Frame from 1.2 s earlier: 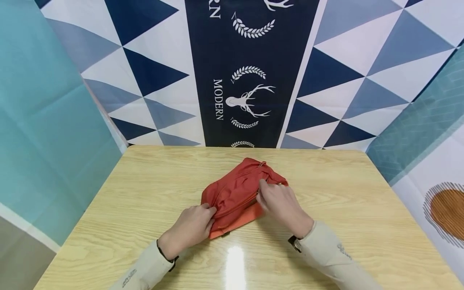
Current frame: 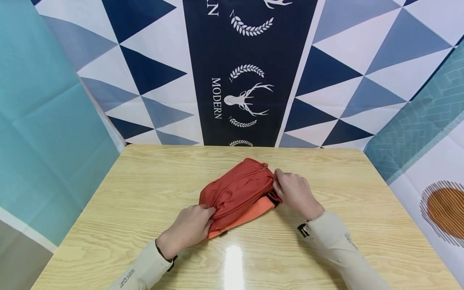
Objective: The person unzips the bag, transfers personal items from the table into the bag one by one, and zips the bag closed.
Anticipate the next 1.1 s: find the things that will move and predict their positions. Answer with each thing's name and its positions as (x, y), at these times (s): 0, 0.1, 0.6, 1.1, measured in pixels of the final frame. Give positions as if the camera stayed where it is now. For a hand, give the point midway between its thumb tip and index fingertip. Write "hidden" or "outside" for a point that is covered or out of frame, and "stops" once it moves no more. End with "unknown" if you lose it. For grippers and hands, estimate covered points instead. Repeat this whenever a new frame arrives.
left hand: (220, 219) (220, 220) (226, 212) (233, 201)
right hand: (286, 182) (284, 182) (278, 180) (269, 178)

